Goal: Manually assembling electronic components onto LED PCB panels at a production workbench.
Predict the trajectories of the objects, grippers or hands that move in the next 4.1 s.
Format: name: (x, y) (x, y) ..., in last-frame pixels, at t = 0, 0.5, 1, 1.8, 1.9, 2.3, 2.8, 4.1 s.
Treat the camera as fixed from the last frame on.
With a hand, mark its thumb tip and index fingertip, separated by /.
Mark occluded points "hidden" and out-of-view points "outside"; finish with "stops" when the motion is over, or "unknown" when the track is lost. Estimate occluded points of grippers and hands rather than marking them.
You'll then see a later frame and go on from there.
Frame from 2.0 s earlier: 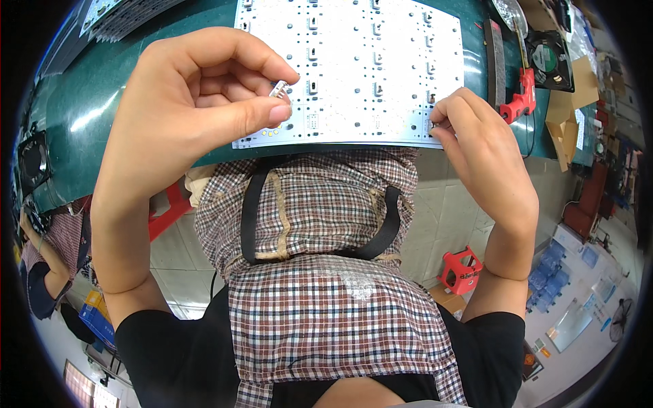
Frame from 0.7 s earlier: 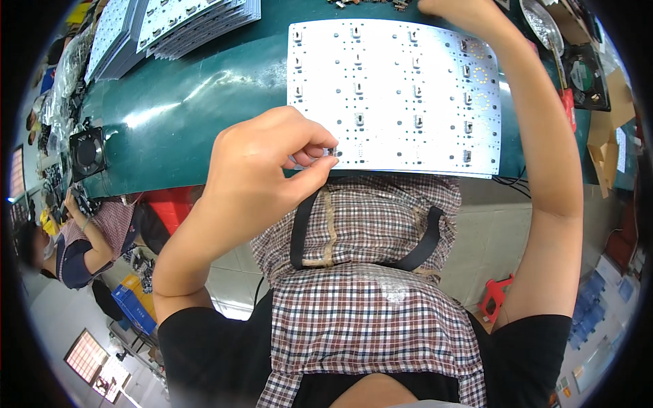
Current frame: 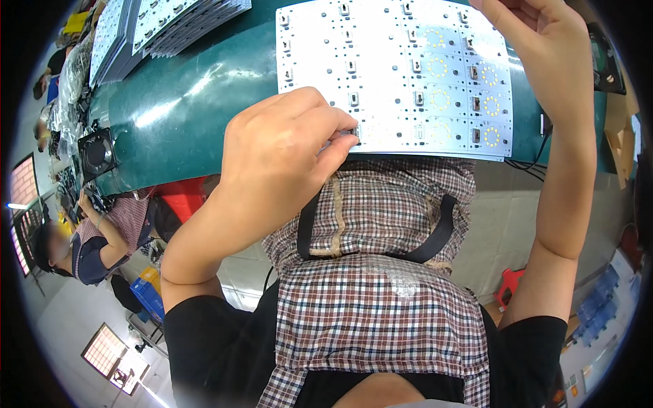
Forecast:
small metal slide switch: (355, 132) (354, 130) (355, 126) hidden hidden hidden outside outside
small metal slide switch: hidden hidden (500, 31) (490, 77) (483, 88) (470, 95) (463, 108) (440, 132)
left hand: (343, 139)/(347, 125) (340, 139)/(340, 130) (343, 136)/(340, 127) (340, 131)/(348, 118) (337, 130)/(347, 117) (336, 130)/(336, 125) (351, 41)/(345, 28) outside
right hand: outside (495, 18)/(496, 8) (505, 41)/(504, 26) (501, 100)/(496, 74) (492, 97)/(489, 74) (474, 103)/(454, 84) (465, 116)/(457, 90) (453, 138)/(444, 123)

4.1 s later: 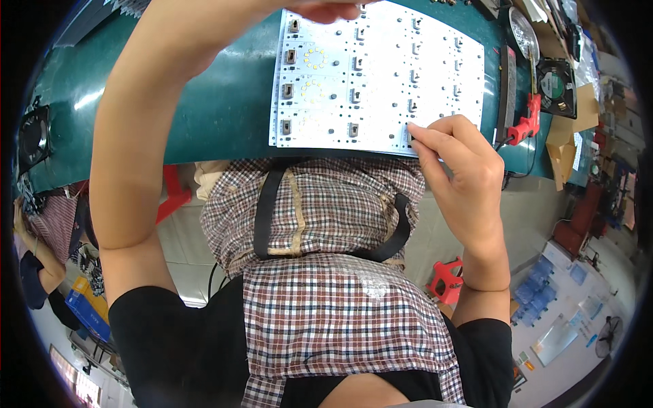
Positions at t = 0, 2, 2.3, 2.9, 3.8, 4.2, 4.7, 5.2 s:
white LED circuit panel with switches: (383, 73) (405, 10) hidden hidden hidden hidden hidden hidden
small metal slide switch: (412, 136) (445, 85) (445, 85) (445, 85) hidden hidden hidden hidden
small metal slide switch: hidden (233, 106) (132, 79) (154, 16) (266, 63) (284, 61) (274, 47) (281, 24)
small metal slide switch: hidden hidden hidden hidden hidden hidden outside (430, 37)
left hand: outside (228, 115)/(236, 92) (91, 98)/(115, 47) (114, 10)/outside (255, 64)/(263, 39) (271, 67)/(280, 38) (260, 39)/(267, 26) (277, 22)/(286, 6)
right hand: (420, 143)/(415, 127) (511, 44)/(500, 33) unknown

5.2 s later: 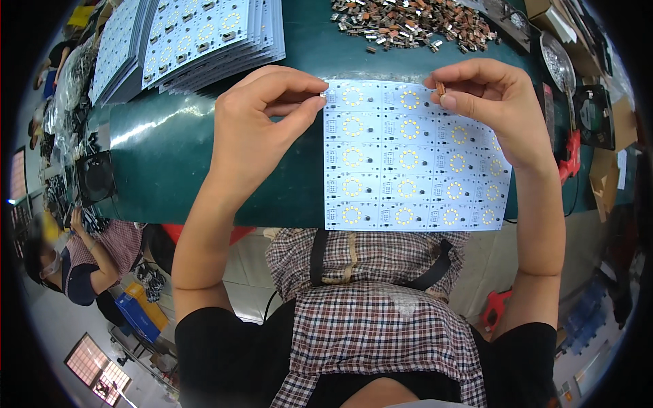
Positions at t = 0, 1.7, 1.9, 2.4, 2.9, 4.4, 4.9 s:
small metal slide switch: (441, 90) (446, 154) (445, 154) (456, 148) (466, 142) (475, 123) (473, 122)
left hand: (317, 98)/(320, 85) (318, 110)/(321, 106) (317, 111)/(320, 108) (314, 104)/(320, 97) (365, 63)/(357, 54) (390, 150)/(399, 138) (390, 141)/(397, 127)
right hand: (442, 101)/(431, 75) (448, 161)/(447, 145) (447, 160)/(446, 144) unknown

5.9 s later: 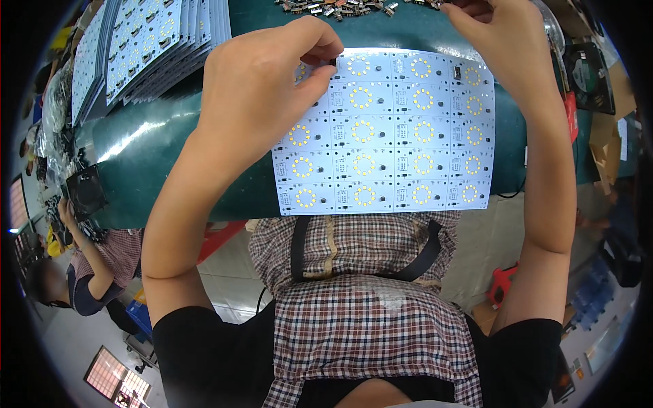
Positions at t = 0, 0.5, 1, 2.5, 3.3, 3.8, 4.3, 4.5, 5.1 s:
small metal slide switch: hidden hidden (460, 60) (445, 111) (429, 128) (417, 63) (400, 57) stops
left hand: (320, 68)/(327, 50) (311, 70)/(318, 52) (312, 70)/(315, 55) (308, 68)/(315, 62) (320, 63)/(325, 46) (335, 24)/(333, 20) (334, 3)/outside (322, 35)/(324, 30) (302, 112)/(313, 87)
right hand: (450, 6)/outside (459, 37)/(461, 31) (460, 61)/(460, 48) (450, 113)/(443, 97) (439, 133)/(426, 115) (428, 73)/(422, 55) (427, 68)/(420, 56) (429, 65)/(422, 52) (433, 61)/(425, 50)

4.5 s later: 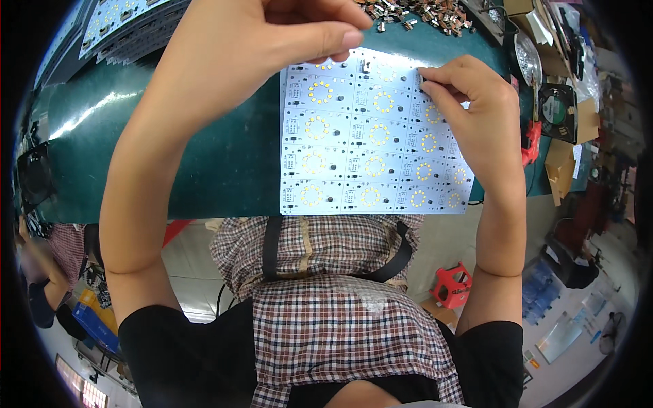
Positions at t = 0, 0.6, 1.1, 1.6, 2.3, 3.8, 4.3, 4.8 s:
small metal slide switch: hidden (321, 100) (308, 100) (293, 89) (281, 81) (279, 84) (275, 89) (275, 89)
small metal slide switch: hidden hidden hidden hidden hidden (434, 152) (475, 134) (459, 121)
left hand: (361, 37)/(359, 32) (310, 110)/(324, 86) (297, 114)/(302, 95) (281, 100)/(292, 82) (273, 86)/(274, 71) (265, 86)/(274, 72) (371, 17)/(370, 10) (368, 19)/(366, 14)
right hand: (431, 86)/(428, 73) (434, 82)/(430, 71) (433, 71)/(432, 66) (415, 18)/(417, 14) (443, 30)/(442, 22) (427, 153)/(424, 138) (463, 135)/(462, 114) (452, 126)/(452, 109)

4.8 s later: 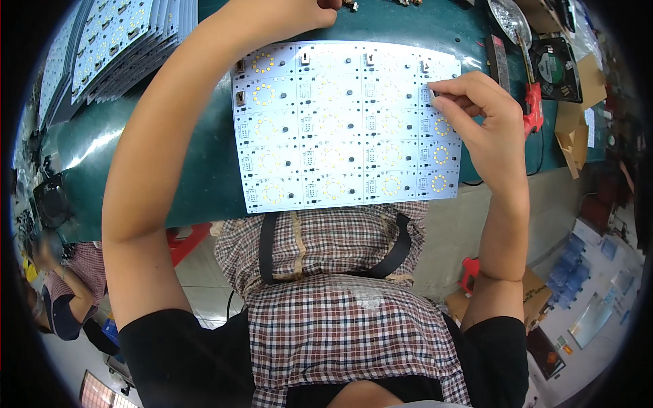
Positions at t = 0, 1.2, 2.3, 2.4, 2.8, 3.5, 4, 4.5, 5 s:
small metal slide switch: (432, 94) (422, 85) (428, 92) (428, 92) (428, 92) (428, 92) (428, 92) (428, 92) hidden
small metal slide switch: hidden (333, 124) (294, 86) (294, 86) (293, 83) (287, 84) (294, 84) (301, 83) (308, 83)
small metal slide switch: hidden hidden hidden hidden (454, 26) (454, 73) (444, 72) (434, 72) (424, 73)
left hand: (328, 10)/(326, 5) (315, 134)/(329, 116) (278, 99)/(287, 79) (279, 98)/(287, 79) (287, 92)/(282, 82) (278, 94)/(277, 84) (278, 97)/(276, 87) (283, 95)/(285, 83) (334, 19)/(333, 12)
right hand: (438, 104)/(434, 85) (438, 94)/(438, 84) (441, 4)/outside (441, 3)/outside (463, 34)/(456, 17) (466, 80)/(463, 67) (429, 125)/(432, 115) (390, 149)/(389, 139) (423, 86)/(412, 60)

